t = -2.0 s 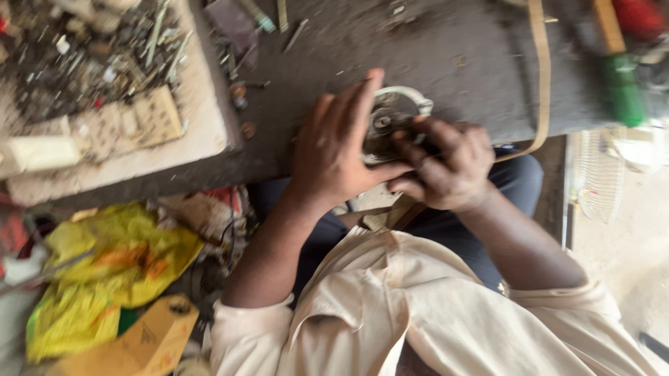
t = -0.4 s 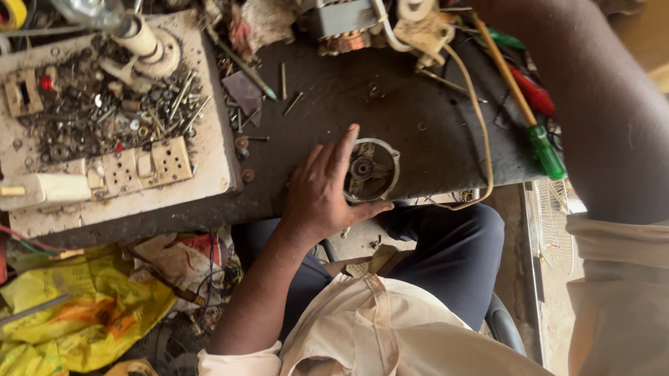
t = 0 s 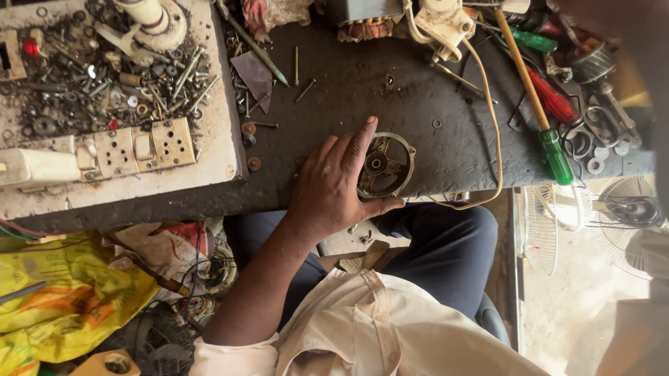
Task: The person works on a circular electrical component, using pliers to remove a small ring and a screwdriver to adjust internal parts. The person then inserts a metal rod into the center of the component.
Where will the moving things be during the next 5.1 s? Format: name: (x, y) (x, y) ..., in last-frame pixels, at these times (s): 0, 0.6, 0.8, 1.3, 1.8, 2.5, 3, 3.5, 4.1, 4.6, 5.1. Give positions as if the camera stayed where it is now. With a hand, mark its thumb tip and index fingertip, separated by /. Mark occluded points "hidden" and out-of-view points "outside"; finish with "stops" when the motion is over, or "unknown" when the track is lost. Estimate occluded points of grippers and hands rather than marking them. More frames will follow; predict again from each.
red-handled cutting pliers: hidden hidden (579, 78) (568, 219) (488, 224) (479, 198) (440, 179) (420, 172) (424, 177) (427, 174) (427, 172)
left hand: (402, 209)/(369, 114) (403, 207)/(369, 118) (403, 208)/(365, 116) (398, 199)/(366, 116) (401, 190)/(363, 126) (405, 190)/(365, 125) (410, 187)/(362, 130) (412, 187)/(364, 133) (409, 193)/(368, 141) (404, 195)/(370, 147) (407, 196)/(371, 150)
right hand: (504, 41)/(508, 25) (517, 118)/(519, 98) (539, 143)/(536, 121) (554, 267)/(543, 237) (470, 240)/(480, 225) (466, 223)/(480, 203) (439, 210)/(453, 190) (428, 201)/(439, 189) (434, 209)/(452, 200) (445, 214)/(458, 206) (438, 213)/(454, 206)

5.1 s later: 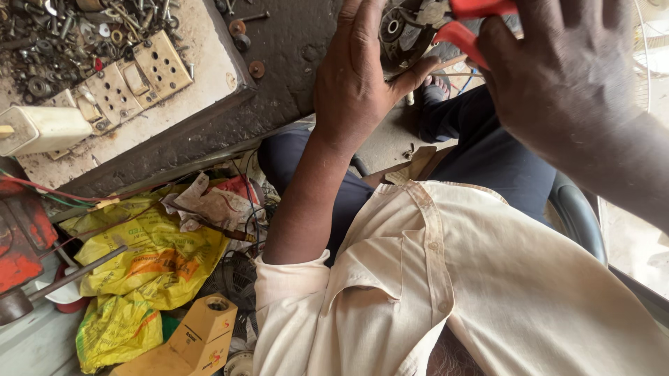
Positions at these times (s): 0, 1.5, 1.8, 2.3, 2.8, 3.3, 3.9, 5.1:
round metal motor end cover: (399, 26) (409, 29) (405, 31) (410, 34) (411, 38) (413, 44) (414, 45) (418, 48)
red-handled cutting pliers: (462, 21) (487, 30) (485, 47) (466, 37) (470, 38) (478, 45) (498, 51) (480, 53)
left hand: (439, 61)/outside (438, 64)/outside (432, 62)/outside (437, 64)/outside (433, 69)/outside (436, 66)/(397, 4) (436, 64)/(394, 6) unknown
right hand: (486, 74)/(507, 58) (482, 65)/(488, 37) (489, 74)/(530, 65) (478, 56)/(509, 40) (505, 79)/(503, 41) (501, 63)/(509, 42) (502, 64)/(517, 66) (469, 73)/(502, 61)

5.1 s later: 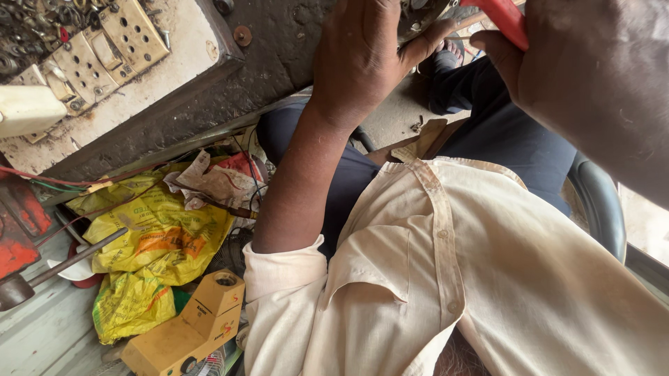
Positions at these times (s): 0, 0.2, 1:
right hand: (485, 41)/(526, 24) (475, 50)/(510, 21) (471, 43)/(481, 7)

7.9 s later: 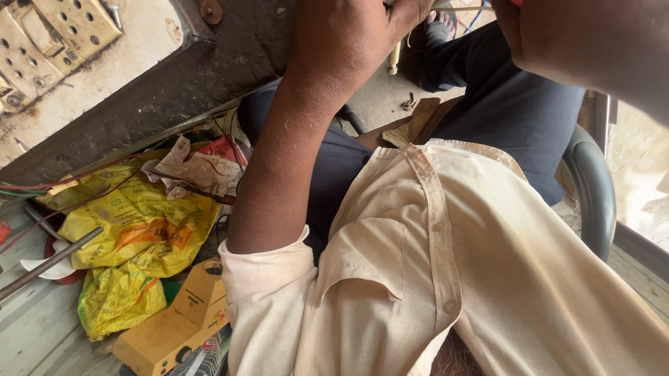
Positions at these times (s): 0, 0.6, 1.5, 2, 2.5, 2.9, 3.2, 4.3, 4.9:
left hand: outside/(392, 9) outside outside outside outside (437, 6)/outside (432, 20)/outside (433, 23)/outside (432, 24)/outside
right hand: (492, 17)/(515, 15) (603, 23)/outside outside unknown

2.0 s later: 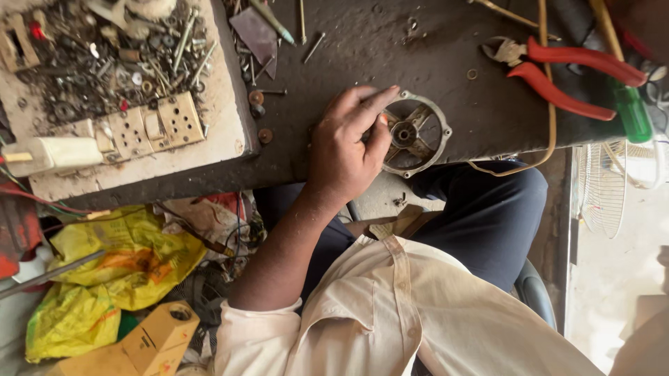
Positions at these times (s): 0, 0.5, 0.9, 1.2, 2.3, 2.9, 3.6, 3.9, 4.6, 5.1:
small green-handled screwdriver: hidden hidden (494, 194) (457, 183) (456, 175) (456, 173) (443, 171) (444, 176) (443, 177) (435, 174)
left hand: (379, 119)/(392, 87) (404, 118)/(389, 74) (404, 171)/(408, 77) (399, 178)/(418, 82) (400, 179)/(420, 86) (399, 180)/(421, 89) (398, 179)/(422, 88) (397, 182)/(421, 92) stops

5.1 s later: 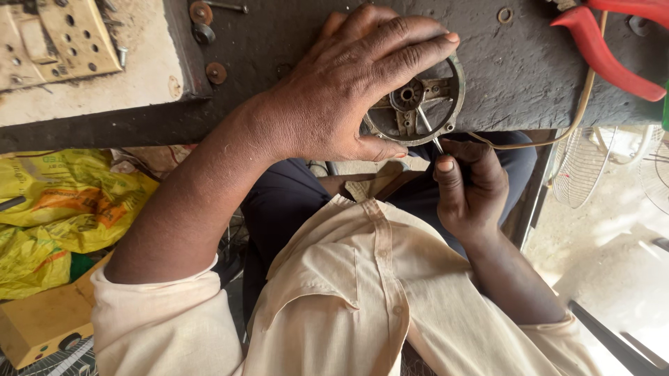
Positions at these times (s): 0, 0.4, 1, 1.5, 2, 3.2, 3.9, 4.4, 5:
round metal motor end cover: (411, 95) (408, 108) (401, 121) (400, 123) (405, 127) (399, 134) (401, 133) (397, 134) (403, 130)
small green-handled screwdriver: (442, 153) (479, 152) (473, 159) (461, 169) (481, 163) (460, 164) (464, 169) (458, 163) (457, 164)
left hand: (399, 160)/(449, 47) (390, 168)/(452, 63) (374, 183)/(458, 96) (372, 187)/(460, 101) (380, 184)/(465, 99) (375, 197)/(460, 109) (378, 187)/(460, 108) (376, 189)/(455, 109) (383, 190)/(462, 102)
right hand: (440, 158)/(444, 147) (464, 163)/(474, 144) (459, 180)/(471, 151) (448, 174)/(464, 162) (469, 183)/(478, 149) (447, 180)/(472, 159) (449, 183)/(465, 163) (443, 174)/(466, 155) (447, 159)/(472, 162)

